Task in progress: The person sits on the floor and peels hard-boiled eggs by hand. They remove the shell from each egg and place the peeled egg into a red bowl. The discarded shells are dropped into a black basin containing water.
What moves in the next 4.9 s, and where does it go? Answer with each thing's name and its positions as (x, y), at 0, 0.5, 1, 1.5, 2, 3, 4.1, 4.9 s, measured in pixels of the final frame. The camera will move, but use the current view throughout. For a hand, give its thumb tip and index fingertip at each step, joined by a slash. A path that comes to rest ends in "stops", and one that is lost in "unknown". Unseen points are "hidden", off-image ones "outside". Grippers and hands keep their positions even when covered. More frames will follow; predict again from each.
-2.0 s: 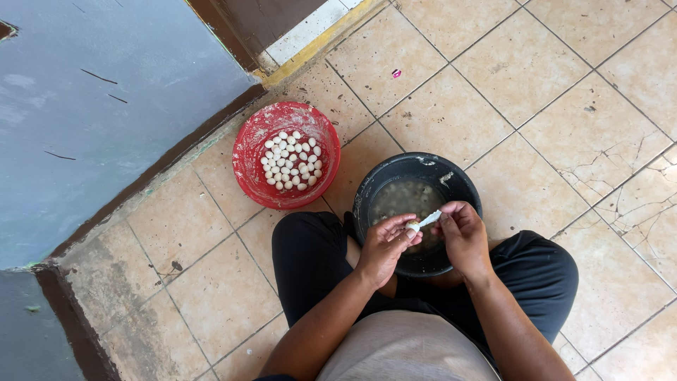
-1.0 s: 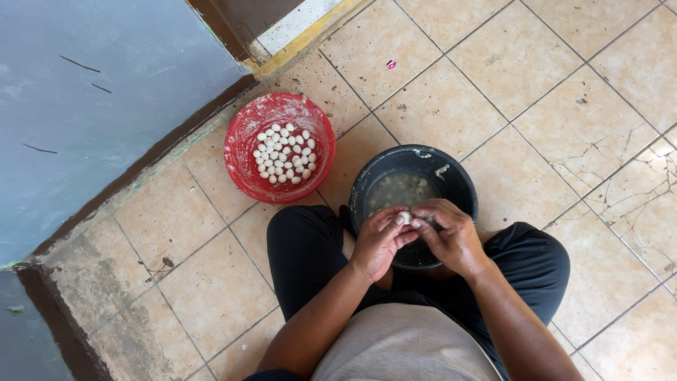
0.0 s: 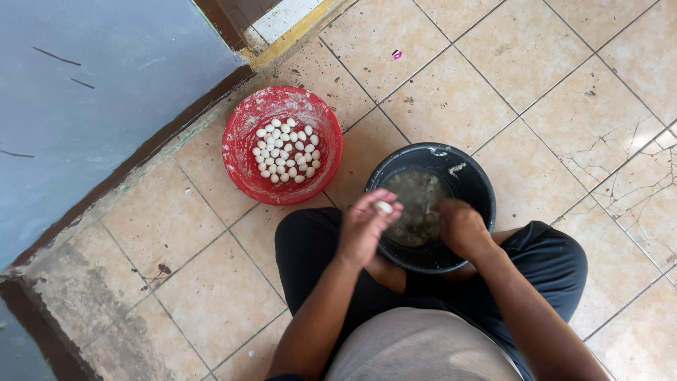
small quail egg: (384, 206) (309, 171) hidden hidden hidden hidden hidden hidden
small quail egg: hidden hidden hidden (433, 199) (432, 196) (419, 200) (426, 204) (427, 208)
left hand: (383, 207)/(385, 194) (315, 171)/(306, 159) (389, 201)/(386, 186) (426, 205)/(433, 191) (419, 201)/(422, 192) (416, 204)/(423, 191) (424, 209)/(427, 198) (427, 215)/(427, 204)
right hand: (440, 214)/(433, 205) (410, 205)/(411, 196) (409, 210)/(406, 197) (433, 201)/(431, 192) (433, 202)/(432, 191) (439, 195)/(437, 191) (437, 203)/(433, 196) (434, 208)/(437, 199)

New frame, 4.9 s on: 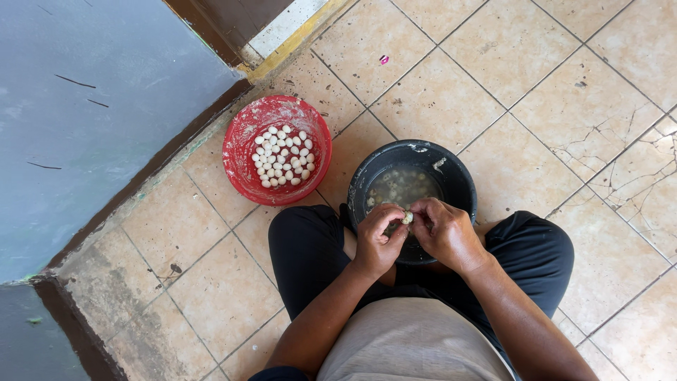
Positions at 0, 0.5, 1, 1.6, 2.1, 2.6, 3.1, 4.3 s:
left hand: (408, 224)/(406, 214) (408, 221)/(410, 201) (410, 222)/(410, 210) (413, 227)/(414, 204) (398, 209)/(400, 203) (407, 216)/(405, 211) (400, 215)/(402, 203) (398, 218)/(401, 202)
right hand: (414, 217)/(416, 208) (421, 218)/(420, 212) (416, 220)/(412, 210) (426, 208)/(422, 203) (423, 212)/(420, 205) (413, 212)/(414, 207) (425, 211)/(425, 203) (419, 210)/(417, 206)

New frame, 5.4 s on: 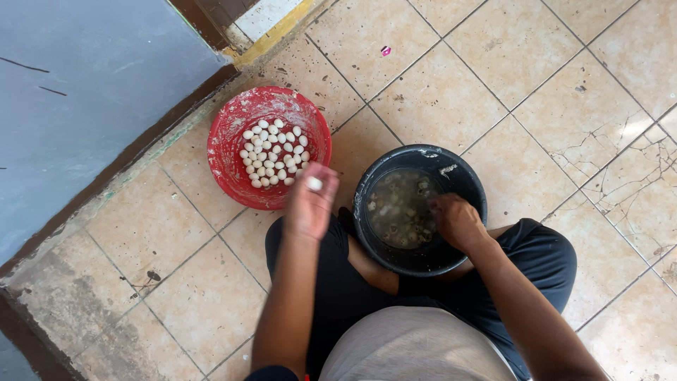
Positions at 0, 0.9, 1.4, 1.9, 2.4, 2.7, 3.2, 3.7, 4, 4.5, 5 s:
small quail egg: hidden (427, 196) (433, 203) (428, 202) (428, 207) (428, 210) (424, 199) (430, 203) (433, 205) (432, 204) (423, 198)
left hand: (307, 170)/(317, 165) (426, 207)/(427, 188) (432, 208)/(434, 194) (427, 207)/(431, 191) (428, 214)/(427, 199) (428, 213)/(432, 202) (421, 204)/(420, 189) (430, 212)/(428, 201) (431, 215)/(431, 205) (428, 210)/(433, 195) (418, 203)/(421, 186)
right hand: (435, 211)/(429, 204) (433, 199)/(426, 194) (443, 201)/(448, 196) (451, 195)/(450, 189) (440, 207)/(442, 202) (443, 201)/(439, 196) (435, 208)/(434, 198) (437, 206)/(440, 196) (440, 206)/(443, 197) (445, 210)/(443, 203) (439, 205)/(434, 197)

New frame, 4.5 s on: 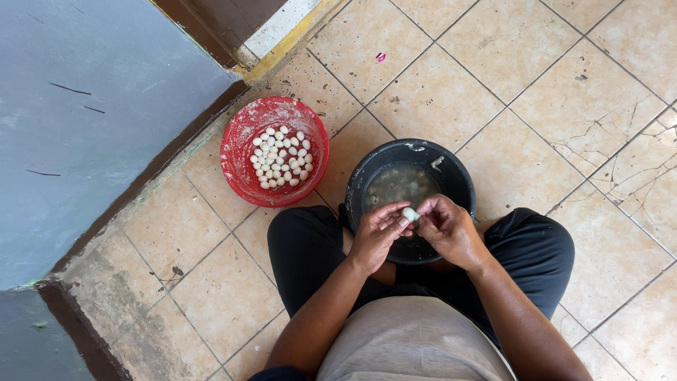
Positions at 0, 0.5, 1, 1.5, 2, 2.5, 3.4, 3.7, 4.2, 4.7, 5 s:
small quail egg: (409, 214) (401, 209) (409, 215) (401, 213) (405, 219) (397, 208) (399, 214) (406, 214) (410, 216) hidden hidden
left hand: (405, 219)/(411, 206) (398, 214)/(400, 198) (409, 224)/(410, 211) (406, 218)/(408, 202) (414, 226)/(414, 206) (391, 211)/(401, 204) (402, 216)/(407, 209) (408, 216)/(410, 208) (411, 212)/(412, 207) (296, 155)/(290, 149) (375, 211)/(375, 201)
right hand: (421, 219)/(419, 212) (416, 214)/(412, 207) (415, 214)/(415, 208) (414, 221)/(415, 214) (409, 220)/(406, 211) (423, 215)/(417, 206) (404, 226)/(404, 217) (409, 226)/(410, 217) (421, 216)/(422, 212) (432, 206)/(429, 199) (399, 190)/(393, 182)

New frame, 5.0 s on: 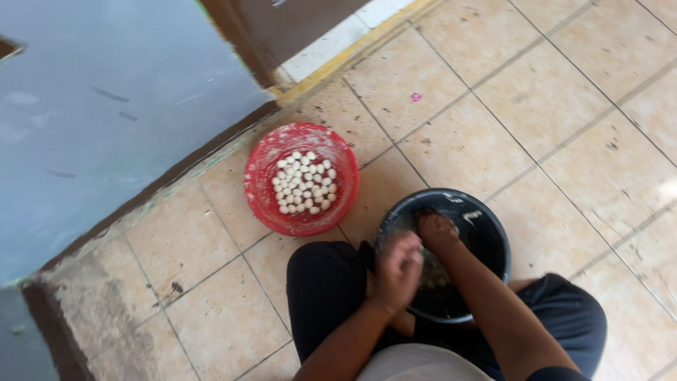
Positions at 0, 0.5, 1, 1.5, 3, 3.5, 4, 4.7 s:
left hand: (417, 255)/(418, 244) (424, 263)/(425, 247) (460, 269)/(463, 255) (456, 255)/(460, 240) (440, 258)/(450, 246) (449, 266)/(450, 248) (451, 267)/(458, 252) (450, 268)/(449, 253)
right hand: (427, 225)/(421, 216) (426, 259)/(420, 246) (471, 258)/(462, 250) (465, 257)/(467, 249) (466, 256)/(465, 252) (466, 271)/(468, 260) (472, 263)/(468, 254) (463, 268)/(466, 259)

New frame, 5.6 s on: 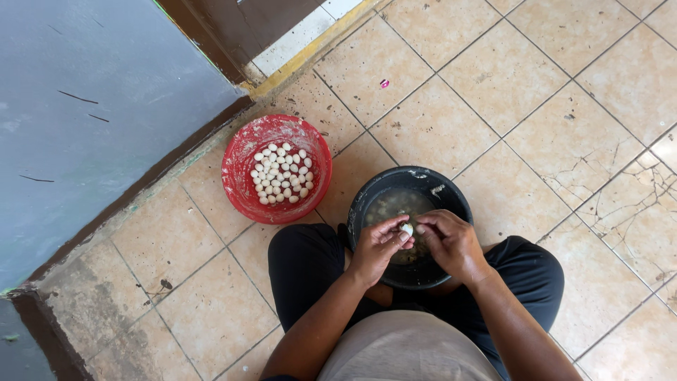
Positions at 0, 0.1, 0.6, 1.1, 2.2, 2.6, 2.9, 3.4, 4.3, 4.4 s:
left hand: (406, 235)/(410, 218) (406, 238)/(408, 221) (407, 239)/(411, 222) (402, 233)/(408, 224) (403, 239)/(399, 226) (398, 237)/(403, 226) (392, 231)/(403, 224) (396, 230)/(404, 226) (404, 244)/(403, 227) (405, 244)/(404, 227)
right hand: (421, 228)/(421, 219) (415, 237)/(411, 228) (420, 227)/(418, 221) (436, 215)/(433, 210) (411, 234)/(412, 224) (416, 235)/(416, 230) (433, 220)/(428, 213) (414, 235)/(411, 228) (410, 240)/(407, 232) (412, 234)/(410, 227)

